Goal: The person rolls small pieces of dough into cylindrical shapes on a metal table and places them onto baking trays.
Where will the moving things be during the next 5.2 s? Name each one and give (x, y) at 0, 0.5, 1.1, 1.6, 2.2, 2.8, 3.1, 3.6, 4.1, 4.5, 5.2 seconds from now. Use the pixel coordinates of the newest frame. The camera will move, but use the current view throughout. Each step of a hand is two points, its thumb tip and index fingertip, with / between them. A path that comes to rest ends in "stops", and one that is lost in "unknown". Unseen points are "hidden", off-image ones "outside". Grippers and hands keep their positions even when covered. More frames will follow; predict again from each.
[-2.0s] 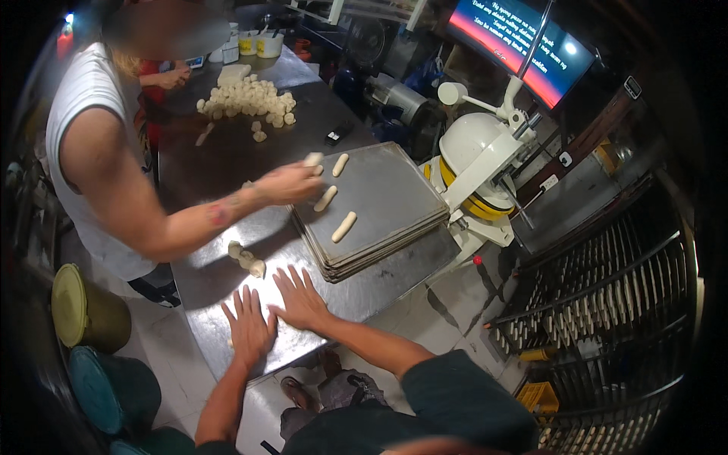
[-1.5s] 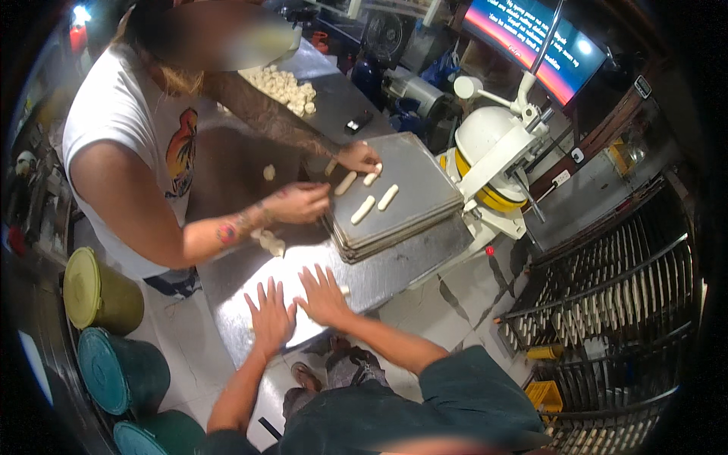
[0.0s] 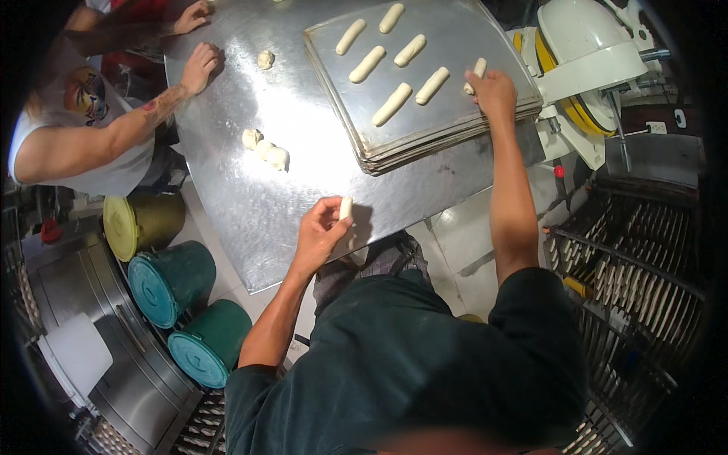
dough piece: (346, 209) (496, 67) (498, 77) stops
dough piece: (278, 158) (278, 158) (280, 157) (337, 206) (337, 225) hidden hidden hidden hidden (339, 249) (360, 203)
dough piece: (265, 150) (265, 150) (265, 194) (266, 226) (272, 244) hidden hidden hidden hidden hidden hidden
left hand: (350, 217)/(347, 202) (438, 141)/(425, 112) (272, 156)/(276, 133) (275, 222)/(274, 210) (291, 196)/(282, 184) (296, 221)/(280, 205) (288, 221)/(280, 211) (291, 224)/(284, 209) (293, 224)/(286, 211) (305, 258)/(282, 234) (295, 228)/(269, 201)
right hand: (469, 77)/(487, 75) (484, 68)/(494, 62) (286, 170)/(288, 156) (340, 208)/(339, 189) (293, 196)/(299, 182) (308, 209)/(299, 188) (320, 208)/(308, 197) (316, 221)/(311, 196) (317, 216)/(314, 194) (337, 252)/(331, 217) (317, 221)/(313, 185)

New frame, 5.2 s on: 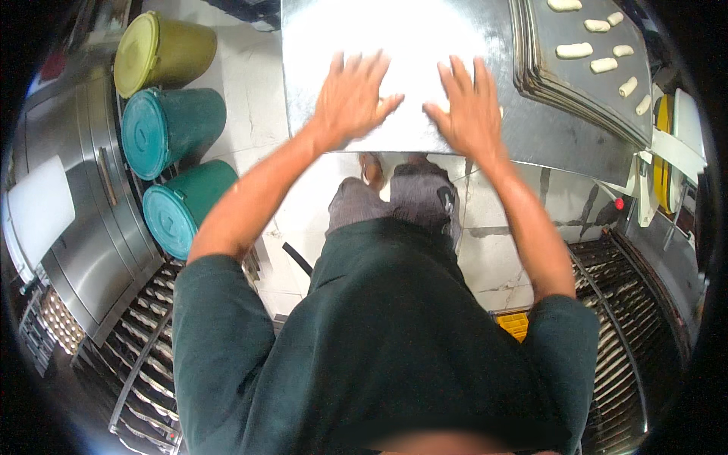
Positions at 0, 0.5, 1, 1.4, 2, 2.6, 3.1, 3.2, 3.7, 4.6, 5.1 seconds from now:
metal baking tray: (591, 55) (591, 55) (591, 55) (580, 35) (578, 92) (570, 93) (570, 93) (570, 93) (570, 93) (570, 85) (584, 177)
dough piece: (499, 111) (445, 119) (469, 97) (469, 97) (469, 97) (469, 97) (461, 102) (485, 82) (621, 63) (628, 72) (628, 72)
dough piece: hidden hidden (369, 61) (369, 61) (369, 61) (373, 65) (403, 36) (463, 24) (604, 42) (619, 43) (619, 43)
left hand: (395, 94)/(379, 51) (390, 90)/(373, 41) (486, 10)/outside outside (495, 115)/(489, 125) (353, 79)/(364, 47) (407, 32)/(405, 20) (470, 5)/outside (610, 45)/(605, 18) (524, 7)/(497, 5) (562, 124)/(529, 123)
right hand: (428, 101)/(447, 62) (424, 122)/(444, 82) (502, 113)/(513, 93) (529, 115)/(531, 107) (575, 171)/(561, 167) (529, 133)/(546, 106) (467, 108)/(471, 100) (498, 101)/(503, 95) (617, 61)/(623, 68) (560, 179)/(552, 174) (534, 266)/(523, 252)

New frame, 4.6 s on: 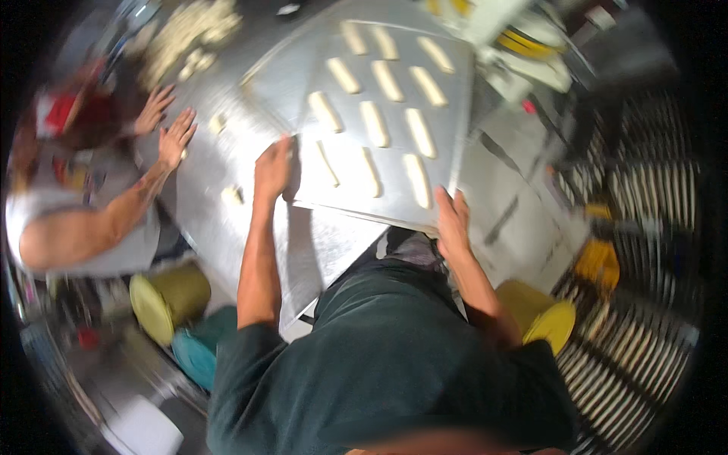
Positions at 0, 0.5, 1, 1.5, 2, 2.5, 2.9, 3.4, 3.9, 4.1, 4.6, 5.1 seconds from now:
metal baking tray: (375, 119) (479, 159) (577, 225) (595, 217) (591, 198) (586, 189) (587, 178) (589, 166) (581, 169) (579, 166) (589, 164) hidden
left hand: (288, 134)/(286, 144) (369, 186)/(361, 206) (523, 199)/(513, 201) (555, 198)/(546, 200) (563, 194)/(556, 198) (564, 199)/(559, 202) (563, 183)/(560, 186) (562, 162)/(560, 163) (558, 192)/(554, 190) (558, 188)/(554, 186) (553, 195)/(549, 188) (544, 256)/(528, 247)
right hand: (440, 187)/(436, 187) (505, 248)/(489, 247) (548, 294)/(535, 286) (567, 282)/(559, 278) (574, 262)/(569, 260) (577, 245)/(572, 243) (584, 223)/(580, 226) (582, 200)/(576, 202) (558, 195)/(553, 196) (559, 189)/(554, 188) (550, 220)/(548, 216) (575, 208)/(574, 210)

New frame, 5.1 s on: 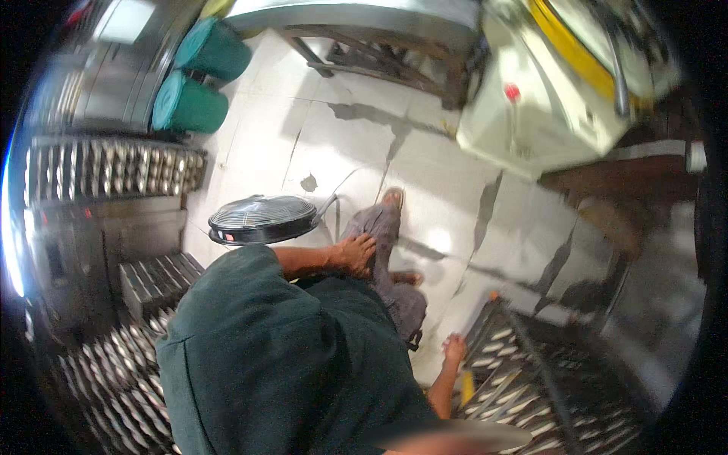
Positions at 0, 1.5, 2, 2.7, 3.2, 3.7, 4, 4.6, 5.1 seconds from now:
left hand: (367, 269)/(374, 244) outside outside outside outside outside outside stops
right hand: (452, 333)/(449, 333) outside outside outside outside outside outside outside outside

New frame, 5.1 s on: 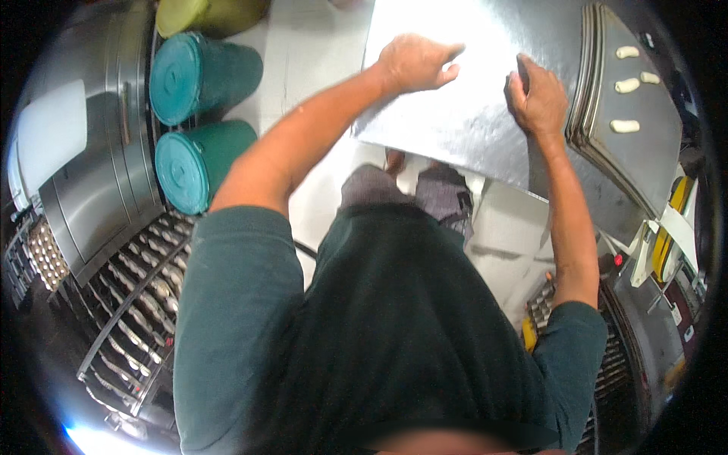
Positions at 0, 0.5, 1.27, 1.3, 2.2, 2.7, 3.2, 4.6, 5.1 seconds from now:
dough piece: hidden hidden hidden hidden (446, 83) (615, 136) hidden (643, 150) (643, 150)
dough piece: outside outside outside outside outside outside outside (410, 69) hidden
dough piece: hidden hidden hidden hidden hidden hidden hidden (521, 102) (477, 54)
left hand: (454, 67)/(451, 52) (458, 74)/(445, 32) (466, 46)/(455, 1) (464, 54)/(453, 10) (432, 89)/(449, 73) (623, 136)/(613, 113) (465, 4)/outside (414, 80)/(417, 59) (471, 75)/(464, 48)
right hand: (509, 74)/(518, 54) (503, 90)/(530, 60) (492, 64)/(518, 44) (490, 72)/(516, 51) (648, 101)/(655, 112) (606, 143)/(613, 128) (641, 79)/(646, 82) (507, 111)/(522, 93) (472, 59)/(485, 52)

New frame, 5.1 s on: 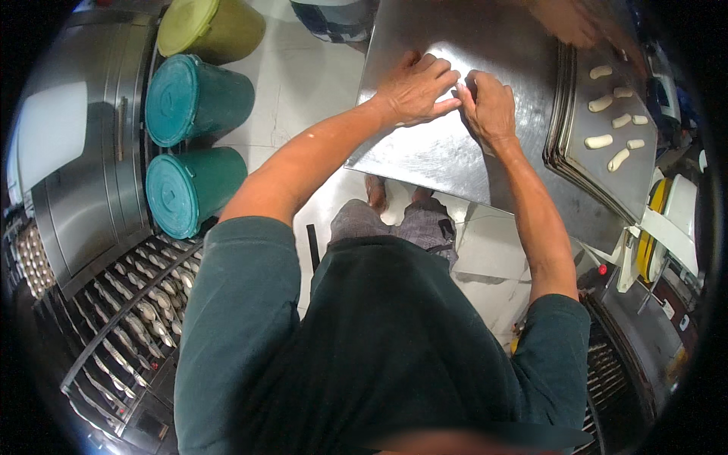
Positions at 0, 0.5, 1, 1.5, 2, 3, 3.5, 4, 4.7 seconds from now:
dough piece: hidden hidden hidden hidden hidden hidden (374, 104) (425, 130) (459, 114)
dough piece: (462, 85) hidden hidden hidden hidden hidden (517, 159) (476, 161) (633, 168)
left hand: (456, 105)/(450, 80) (435, 105)/(433, 88) (425, 118)/(427, 93) (430, 103)/(425, 81) (425, 105)/(424, 87) (456, 78)/(446, 34) (441, 121)/(429, 78) (418, 150)/(424, 106) (436, 119)/(449, 106)
right hand: (457, 90)/(469, 83) (459, 107)/(474, 90) (468, 118)/(481, 95) (469, 105)/(477, 87) (465, 118)/(475, 99) (471, 94)/(503, 71) (461, 124)/(495, 97) (443, 179)/(475, 137) (631, 163)/(640, 173)

